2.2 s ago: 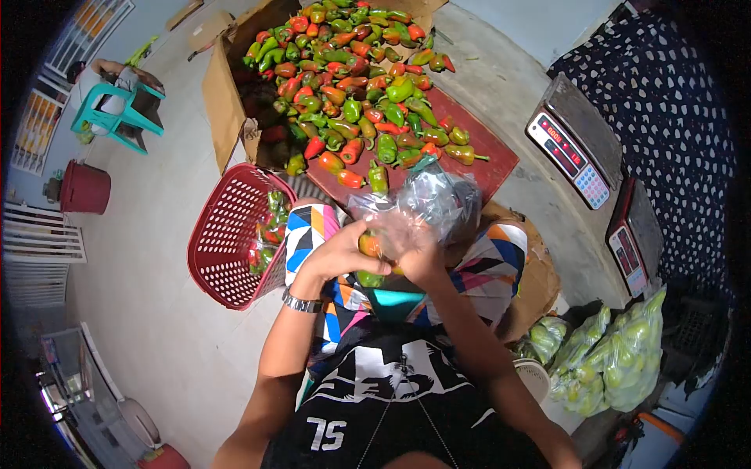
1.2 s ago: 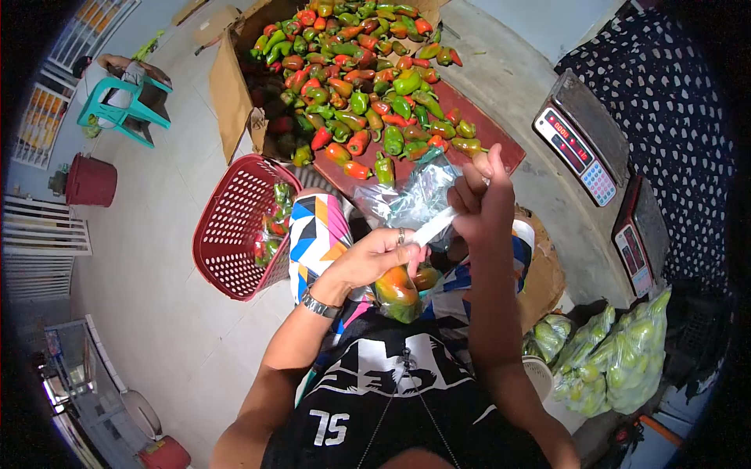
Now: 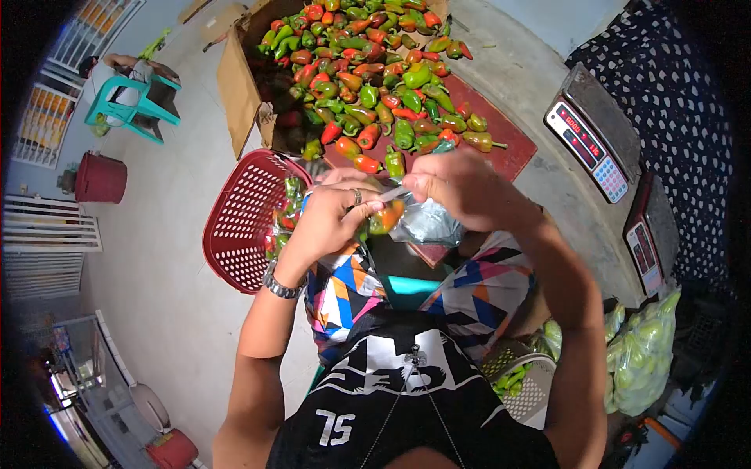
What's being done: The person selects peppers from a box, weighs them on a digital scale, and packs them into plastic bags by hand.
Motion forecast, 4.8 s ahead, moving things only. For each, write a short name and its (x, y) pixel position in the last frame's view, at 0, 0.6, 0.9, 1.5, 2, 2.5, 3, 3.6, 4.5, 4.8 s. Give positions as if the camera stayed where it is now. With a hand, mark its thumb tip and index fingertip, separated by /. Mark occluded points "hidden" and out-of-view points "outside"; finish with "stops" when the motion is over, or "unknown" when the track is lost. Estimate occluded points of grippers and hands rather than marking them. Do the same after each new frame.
small clear plastic bag of peppers: (383, 217) (423, 216) (405, 233) (383, 204) (405, 195) (424, 190) (417, 186) (418, 218) (427, 235) (426, 229)
left hand: (376, 206)/(379, 204) (396, 172)/(403, 183) (397, 183)/(404, 198) (375, 180)/(381, 180) (392, 179)/(388, 173) (383, 142)/(388, 140) (408, 143)/(405, 137) (470, 148)/(464, 159) (441, 197)/(451, 208) (414, 179)/(424, 202)
right hand: (416, 186)/(419, 191) (428, 129)/(430, 161) (421, 126)/(431, 160) (424, 153)/(435, 129) (425, 163)/(429, 163) (458, 148)/(468, 141) (452, 147)/(447, 139) (406, 167)/(413, 147) (430, 91)/(440, 143) (491, 78)/(493, 122)

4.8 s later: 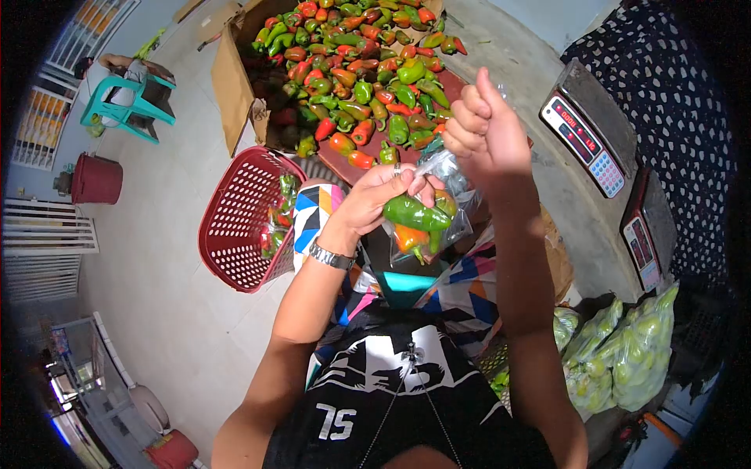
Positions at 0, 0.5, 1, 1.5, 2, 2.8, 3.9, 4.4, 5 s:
small clear plastic bag of peppers: (420, 223) (398, 221) (384, 187) (405, 267) (391, 238) (406, 230) (409, 195) (398, 203) (409, 219)
left hand: (407, 172)/(418, 196) (410, 187)/(416, 196) (379, 170)/(378, 168) (444, 209)/(450, 206) (435, 180)/(433, 187) (429, 199)/(434, 193) (408, 178)/(416, 178) (400, 185)/(406, 179) (404, 201)/(408, 195)
right hand: (484, 70)/(487, 114) (402, 202)/(408, 180) (421, 164)/(423, 187) (419, 184)/(414, 198) (434, 192)/(427, 210) (436, 202)/(430, 208) (429, 177)/(424, 201) (416, 187)/(410, 203) (440, 188)/(438, 177)

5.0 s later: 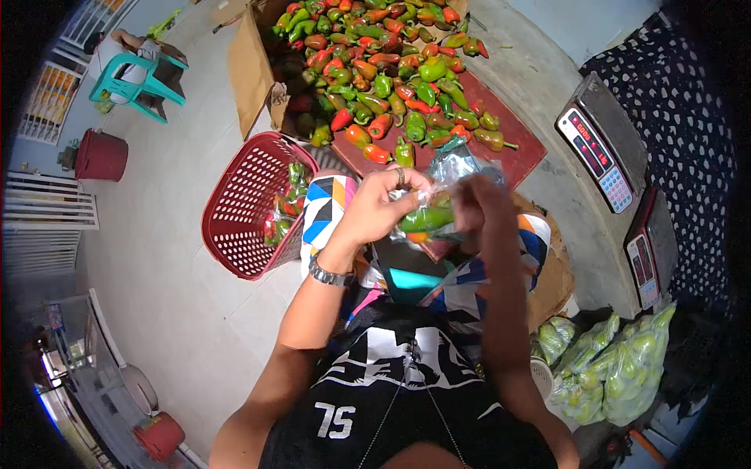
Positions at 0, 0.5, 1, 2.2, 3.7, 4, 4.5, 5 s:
small clear plastic bag of peppers: (427, 218) (408, 242) (410, 239) (425, 227) (437, 214) (425, 227) (426, 234) (420, 238)
left hand: (423, 199)/(427, 193) (414, 209)/(421, 210) (410, 220)/(419, 209) (410, 203)/(413, 198) (422, 204)/(420, 197) (417, 205)/(416, 195) (430, 219)/(434, 216) (425, 217)/(431, 216)
right hand: (462, 189)/(460, 178) (449, 238)/(429, 214) (427, 207)/(423, 228) (442, 200)/(449, 197) (429, 212)/(435, 200) (437, 217)/(431, 191) (443, 213)/(441, 221) (435, 234)/(427, 215)

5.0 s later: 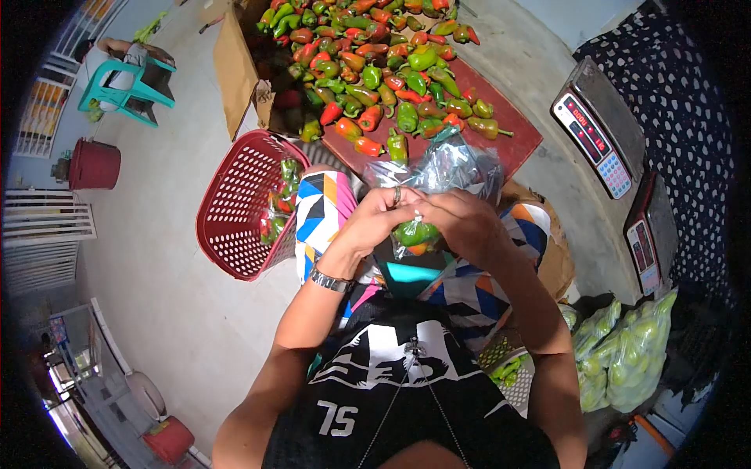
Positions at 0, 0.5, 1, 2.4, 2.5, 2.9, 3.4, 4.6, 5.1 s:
small clear plastic bag of peppers: (415, 233) (410, 204) (419, 217) (434, 210) (435, 211) (426, 215) (433, 197) (422, 193) (420, 196)
left hand: (420, 211)/(426, 209) (410, 196)/(416, 188) (415, 205)/(414, 197) (424, 198)/(425, 189) (425, 201)/(426, 192) (416, 192)/(420, 188) (418, 190)/(421, 188) (418, 191)/(414, 189) (419, 186)/(418, 184)
right hand: (431, 228)/(422, 209) (424, 194)/(423, 206) (424, 199)/(430, 209) (431, 197)/(437, 190) (433, 197)/(438, 191) (432, 197)/(437, 192) (423, 198)/(430, 192) (415, 196)/(426, 188) (423, 192)/(426, 185)

